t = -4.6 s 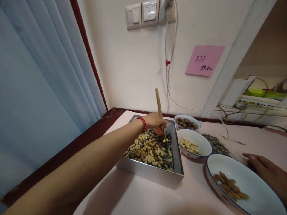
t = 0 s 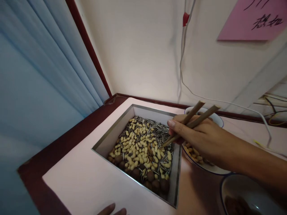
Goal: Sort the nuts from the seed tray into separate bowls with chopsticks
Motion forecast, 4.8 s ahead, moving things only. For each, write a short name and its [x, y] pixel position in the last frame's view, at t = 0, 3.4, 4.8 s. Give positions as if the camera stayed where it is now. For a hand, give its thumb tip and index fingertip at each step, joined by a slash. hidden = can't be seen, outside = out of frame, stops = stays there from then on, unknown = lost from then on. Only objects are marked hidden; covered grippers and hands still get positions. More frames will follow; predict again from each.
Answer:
pair of wooden chopsticks: [187, 124] [185, 152] hidden
right hand: [168, 121]/[173, 137] [162, 139]/[172, 161] unknown

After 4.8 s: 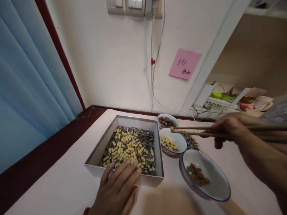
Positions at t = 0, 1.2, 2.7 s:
pair of wooden chopsticks: hidden [169, 151] outside
left hand: [137, 183]/[141, 171] [146, 195]/[153, 190] [132, 194]/[147, 188]

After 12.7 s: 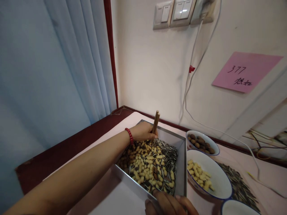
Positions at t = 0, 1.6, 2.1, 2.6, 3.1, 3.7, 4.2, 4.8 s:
pair of wooden chopsticks: [155, 127] [151, 123] [150, 111] [193, 124] [158, 121] [160, 130] [159, 126] [160, 130]
left hand: [156, 138]/[157, 139] [157, 136]/[155, 138] [165, 120]/[161, 122] [222, 143]/[206, 142] [171, 133]/[162, 134] [169, 147]/[166, 147] [167, 140]/[167, 142] [165, 142]/[167, 144]

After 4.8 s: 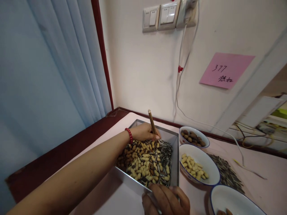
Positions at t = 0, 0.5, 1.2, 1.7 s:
pair of wooden chopsticks: [154, 128] [153, 131] [154, 127] [146, 114]
left hand: [159, 139]/[161, 141] [158, 142]/[163, 144] [161, 139]/[161, 141] [160, 121]/[160, 123]

